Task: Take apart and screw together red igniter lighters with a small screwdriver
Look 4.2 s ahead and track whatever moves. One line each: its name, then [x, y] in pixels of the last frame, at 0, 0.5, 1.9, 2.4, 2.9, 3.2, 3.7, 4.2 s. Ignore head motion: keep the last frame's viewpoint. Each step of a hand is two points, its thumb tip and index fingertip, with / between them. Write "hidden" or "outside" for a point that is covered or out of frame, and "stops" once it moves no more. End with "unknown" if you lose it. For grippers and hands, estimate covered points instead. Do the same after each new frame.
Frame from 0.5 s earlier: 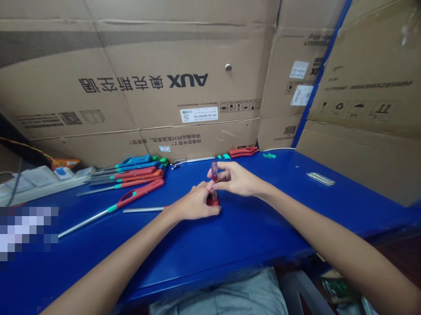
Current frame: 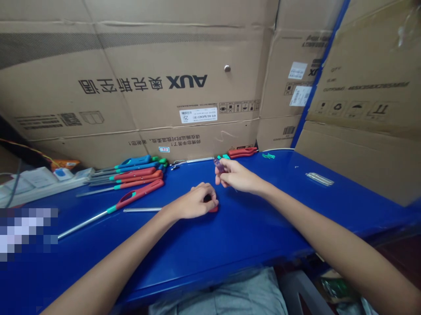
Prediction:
small purple-handled screwdriver: [217, 170] [216, 174] [221, 176] [219, 178] [270, 154] [303, 159] [299, 149] [201, 189]
red lighter body: [211, 206] [208, 203] [196, 207] [194, 206] [197, 204] [202, 203] [207, 198] [198, 199]
red lighter casing cover: [211, 205] [208, 202] [196, 206] [194, 205] [198, 202] [202, 201] [207, 196] [198, 198]
metal nozzle tube with wires: [145, 210] [126, 224] [116, 236] [117, 236] [136, 227] [148, 219] [158, 212] hidden
green plastic trigger: hidden hidden hidden hidden [186, 206] [190, 203] [197, 198] [198, 197]
left hand: [217, 202]/[214, 203] [213, 195]/[207, 199] [211, 194]/[209, 197] [211, 178]/[207, 186] [193, 212]/[192, 196] [192, 215]/[190, 204] [199, 207]/[195, 197] [185, 205]/[185, 204]
right hand: [222, 180]/[216, 174] [222, 186]/[217, 181] [224, 185]/[221, 179] [211, 185]/[211, 185] [268, 163]/[266, 162] [301, 168]/[299, 168] [291, 154]/[294, 157] [200, 212]/[205, 194]

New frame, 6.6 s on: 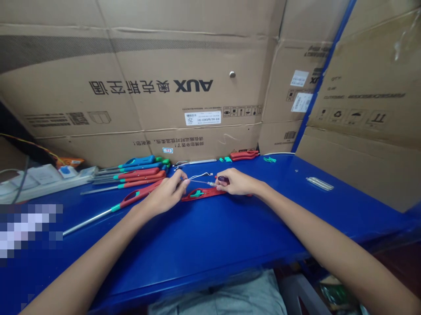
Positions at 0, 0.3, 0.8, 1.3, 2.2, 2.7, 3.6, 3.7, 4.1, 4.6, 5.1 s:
small purple-handled screwdriver: [222, 179] [221, 182] [218, 187] [220, 186] [326, 182] [261, 176] [216, 174] [214, 179] [250, 155] [244, 158] [235, 162]
red lighter body: [204, 193] [202, 194] [203, 191] [203, 191] [203, 191] [203, 191] [215, 195] [217, 201] [215, 196] stops
metal nozzle tube with wires: [185, 181] [179, 189] [165, 204] [167, 204] [169, 202] [173, 208] [177, 211] [177, 211] [177, 211] [177, 211] [169, 209]
clear lighter gas tank: [216, 185] [214, 188] [211, 196] [213, 197] [316, 183] stops
green plastic trigger: [197, 193] [196, 194] hidden hidden [200, 192] [200, 192] [205, 181] [206, 190] [249, 158] [268, 160] [270, 160]
left hand: [189, 181]/[186, 184] [187, 196]/[180, 197] [202, 199]/[201, 201] [202, 200]/[198, 206] [205, 203]/[202, 206] [189, 209]/[189, 210] [191, 195]/[189, 182] [195, 198]/[195, 177] [194, 198]/[195, 201] [194, 198]/[196, 201] [182, 219]/[183, 213]
right hand: [218, 191]/[226, 186] [217, 194]/[222, 189] [212, 198]/[220, 194] [215, 198]/[224, 193] [314, 185]/[328, 188] [253, 183]/[259, 182] [206, 185]/[207, 184] [207, 194]/[207, 191] [249, 164]/[248, 162] [269, 161]/[271, 157] [228, 168]/[229, 167]

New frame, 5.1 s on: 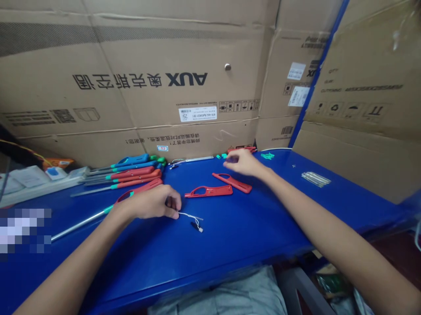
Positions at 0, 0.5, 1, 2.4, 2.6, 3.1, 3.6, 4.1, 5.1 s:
small purple-handled screwdriver: [233, 158] [224, 173] [232, 159] [233, 163] [234, 166] [231, 171] [219, 184] [217, 186] [216, 187]
red lighter body: [210, 192] [210, 192] [210, 192] [210, 192] [210, 192] [216, 196] [206, 200] [203, 201] [202, 201]
red lighter casing cover: [234, 182] [234, 182] [234, 182] [234, 182] [234, 182] [234, 180] [208, 196] [204, 197] [202, 198]
metal nozzle tube with wires: [166, 209] [171, 183] [208, 158] [201, 159] [201, 160] [196, 162] stops
left hand: [179, 219]/[180, 212] [186, 182]/[182, 183] [198, 149]/[198, 148] [192, 162]/[193, 163] [194, 162]/[194, 160] [204, 203]/[200, 193] [193, 210]/[191, 200] [188, 208]/[188, 204] [187, 207]/[189, 205]
right hand: [226, 165]/[226, 164] [218, 188]/[218, 179] [224, 167]/[226, 165] [229, 171]/[228, 168] [229, 177]/[230, 173] [231, 184]/[230, 178] [222, 200]/[215, 192] [218, 201]/[213, 194] [216, 202]/[208, 194]

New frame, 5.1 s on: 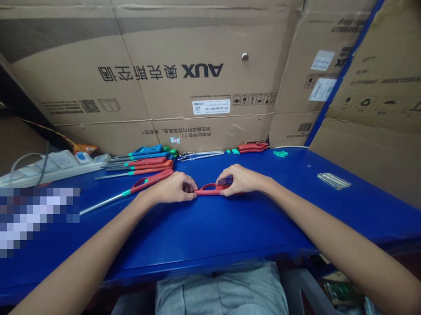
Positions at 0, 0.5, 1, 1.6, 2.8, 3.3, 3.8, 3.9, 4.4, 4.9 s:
small purple-handled screwdriver: [225, 180] [225, 182] [226, 178] [269, 156] hidden [267, 151] [266, 155] [266, 156] [266, 154] [259, 154]
red lighter body: [210, 192] [211, 191] [212, 182] [254, 153] hidden [256, 158] [257, 162] [256, 161] [256, 158] [251, 152]
red lighter casing cover: [211, 189] [211, 189] [213, 181] [255, 152] hidden [256, 157] [257, 161] [256, 160] [256, 157] [251, 152]
left hand: [196, 197]/[197, 195] [200, 196]/[198, 193] [201, 184]/[202, 186] [201, 178]/[201, 171] [200, 188]/[201, 189] stops
right hand: [224, 194]/[216, 187] [221, 195]/[218, 189] [222, 189]/[218, 181] [255, 149]/[259, 149] unknown

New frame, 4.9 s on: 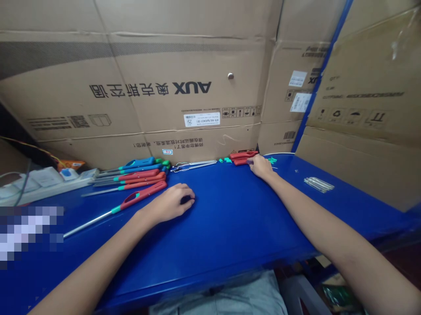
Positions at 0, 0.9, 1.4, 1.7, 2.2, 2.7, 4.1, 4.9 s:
small purple-handled screwdriver: [251, 162] [225, 175] [230, 172] [218, 169] [220, 169] [221, 166] [220, 170] [216, 168]
red long-nozzle lighter: [131, 199] [131, 199] [158, 194] [191, 201] stops
left hand: [194, 200]/[195, 200] [188, 196]/[189, 196] [159, 202]/[161, 198] [191, 208]/[191, 199] [199, 205]/[198, 188] [208, 203]/[208, 197] [221, 188]/[220, 192] [223, 189]/[219, 193]
right hand: [251, 164]/[247, 163] [225, 176]/[222, 174] [226, 175]/[223, 175] [211, 172]/[211, 172] [212, 167]/[218, 172] [212, 166]/[219, 170] [213, 171]/[214, 167] [216, 170]/[213, 158]

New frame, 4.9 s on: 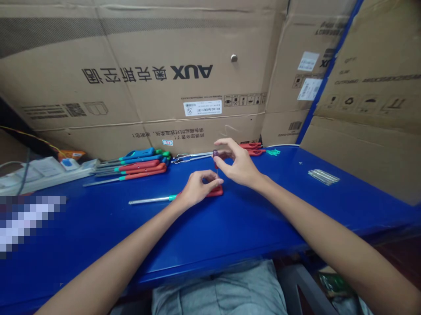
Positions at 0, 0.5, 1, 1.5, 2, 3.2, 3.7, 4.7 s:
left hand: [223, 180]/[220, 184] [226, 182]/[219, 186] [229, 192]/[219, 186] [226, 198]/[217, 191] stops

